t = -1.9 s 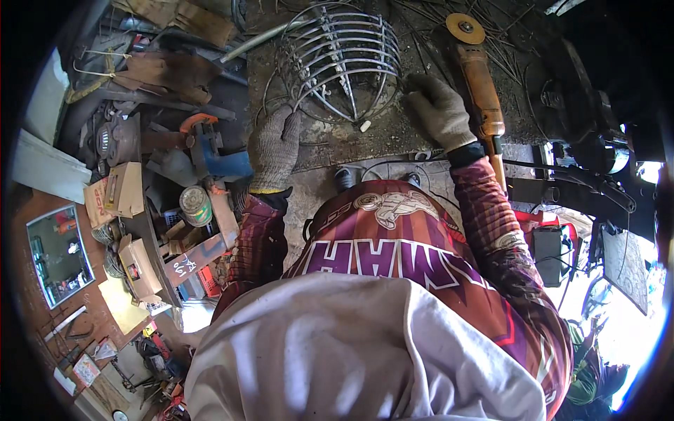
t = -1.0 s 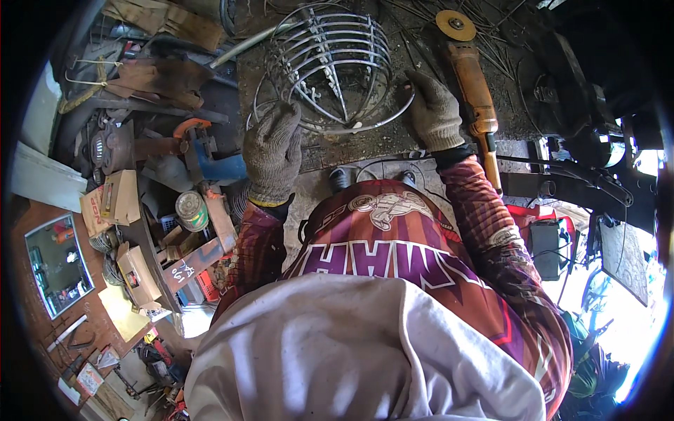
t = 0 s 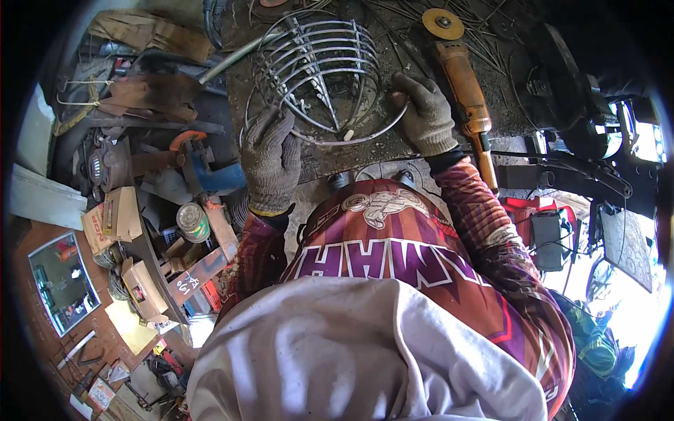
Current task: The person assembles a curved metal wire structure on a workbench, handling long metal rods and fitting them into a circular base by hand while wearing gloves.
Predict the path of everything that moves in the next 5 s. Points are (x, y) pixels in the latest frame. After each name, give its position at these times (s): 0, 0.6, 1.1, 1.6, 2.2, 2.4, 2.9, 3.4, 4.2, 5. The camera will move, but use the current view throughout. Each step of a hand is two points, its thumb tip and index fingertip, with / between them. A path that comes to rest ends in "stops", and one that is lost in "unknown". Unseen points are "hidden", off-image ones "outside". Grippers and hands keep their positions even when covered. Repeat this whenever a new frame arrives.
curved silver metal rod: (345, 143) (424, 152) (434, 211) hidden hidden hidden hidden hidden hidden hidden
left hand: (291, 136)/(288, 114) (357, 163)/(363, 146) (343, 164)/(351, 157) (331, 152)/(334, 139) (335, 154)/(340, 141) (334, 154)/(339, 141) (341, 157)/(343, 147) (351, 165)/(352, 154) (333, 154)/(336, 142) (329, 154)/(328, 148)
right hand: (395, 98)/(398, 76) (471, 189)/(475, 169) (437, 236)/(436, 233) (379, 180)/(379, 179) (408, 247)/(408, 254) (407, 243)/(405, 248) (411, 223)/(413, 225) (406, 206)/(408, 192) (502, 77)/(502, 66) (474, 49)/(474, 46)

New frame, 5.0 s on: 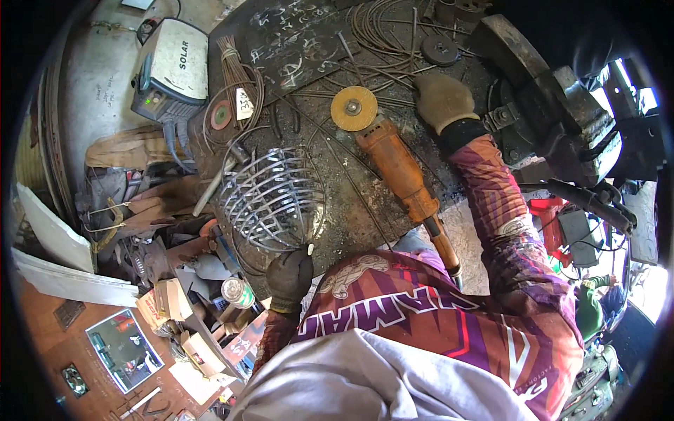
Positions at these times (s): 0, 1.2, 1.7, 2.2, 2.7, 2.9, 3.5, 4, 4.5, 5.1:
long straight metal rod: hidden (392, 103) (420, 103) (429, 117) (447, 68) (436, 64) (439, 121) (415, 111) hidden hidden
right hand: (421, 90)/(422, 84) (422, 106)/(418, 98) (467, 119)/(463, 110) (478, 139)/(474, 135) (472, 117)/(450, 118) (462, 101)/(441, 100) (500, 152)/(499, 140) (434, 111)/(431, 103) (421, 119)/(423, 112) (406, 118)/(411, 106)

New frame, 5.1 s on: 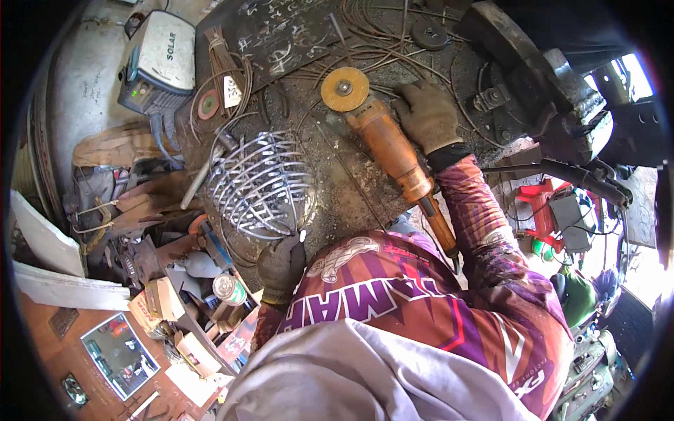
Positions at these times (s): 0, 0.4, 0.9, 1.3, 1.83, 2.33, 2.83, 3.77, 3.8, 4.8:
straight metal rod: (326, 124) (326, 124) (326, 124) (326, 124) (302, 109) (298, 127) (268, 129) (309, 122) (310, 121) (302, 131)
right hand: (397, 101)/(402, 89) (400, 96)/(404, 85) (365, 144)/(364, 119) (346, 163)/(342, 140) (346, 138)/(345, 129) (347, 154)/(339, 144) (352, 167)/(332, 167) (356, 165)/(349, 155) (356, 165)/(350, 155) (348, 171)/(344, 159)

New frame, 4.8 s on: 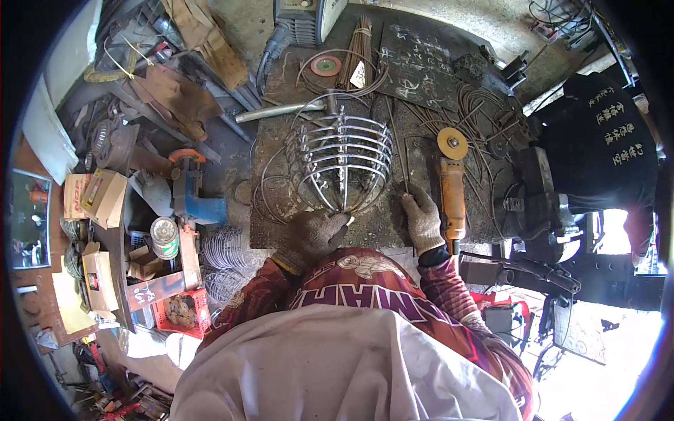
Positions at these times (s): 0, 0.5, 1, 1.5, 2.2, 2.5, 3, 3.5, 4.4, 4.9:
straight metal rod: (397, 145) (398, 145) (412, 136) (428, 130) (385, 135) (384, 140) (379, 139) (388, 137) (384, 136) (387, 149)
curved rusty metal rod: (339, 51) (339, 51) (339, 51) (362, 56) (333, 49) (333, 49) (338, 48) (351, 53) (331, 10) (338, 66)
left hand: (346, 227)/(346, 221) (344, 227)/(345, 221) (353, 89)/(351, 80) (341, 56)/(340, 53) (343, 232)/(347, 219) (344, 240)/(349, 226) (298, 71)/(294, 67) (306, 76)/(302, 69) (284, 63)/(286, 62) (274, 121)/(280, 116)

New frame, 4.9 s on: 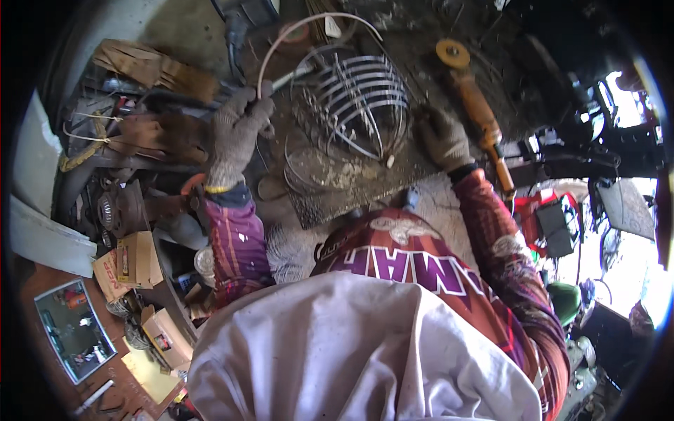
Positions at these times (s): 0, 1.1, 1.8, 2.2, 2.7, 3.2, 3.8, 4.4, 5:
straight metal rod: (398, 74) (400, 69) (399, 68) (397, 67) (400, 66) (398, 61) (391, 61) (412, 78) hidden
curved rusty metal rod: (306, 20) (345, 112) (348, 116) (352, 116) (294, 11) outside hidden hidden hidden
left hand: (269, 99)/(272, 93) (317, 167)/(310, 163) (315, 163)/(306, 164) (321, 163)/(312, 160) (270, 98)/(273, 106) (265, 38)/(266, 44) (296, 110)/(285, 101) (338, 169)/(327, 155) (351, 167)/(342, 159)
right hand: (423, 124)/(422, 108) (426, 112)/(419, 98) (425, 112)/(419, 98) (424, 112)/(416, 100) (426, 115)/(420, 102) (423, 116)/(420, 99) (415, 117)/(409, 100) (417, 106)/(411, 97) (414, 115)/(415, 100)

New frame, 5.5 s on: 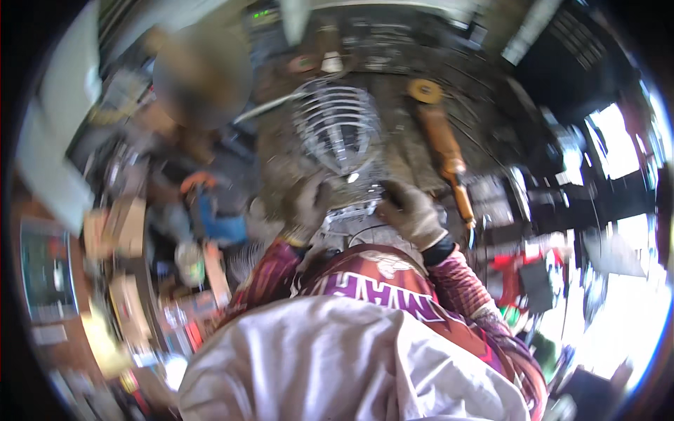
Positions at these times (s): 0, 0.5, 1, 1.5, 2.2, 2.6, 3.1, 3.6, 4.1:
left hand: (328, 185)/(326, 173) (340, 304)/(373, 275) outside (449, 412)/(450, 408) (460, 395)/(460, 393) (468, 348)/(468, 346) (438, 393)/(446, 392) outside outside/(407, 418)
right hand: (382, 205)/(384, 184) (348, 275)/(358, 235) (371, 417)/(393, 401) outside (454, 388)/(465, 373) (440, 372)/(448, 351) (418, 398)/(428, 390) (395, 406)/(394, 404) (412, 418)/outside

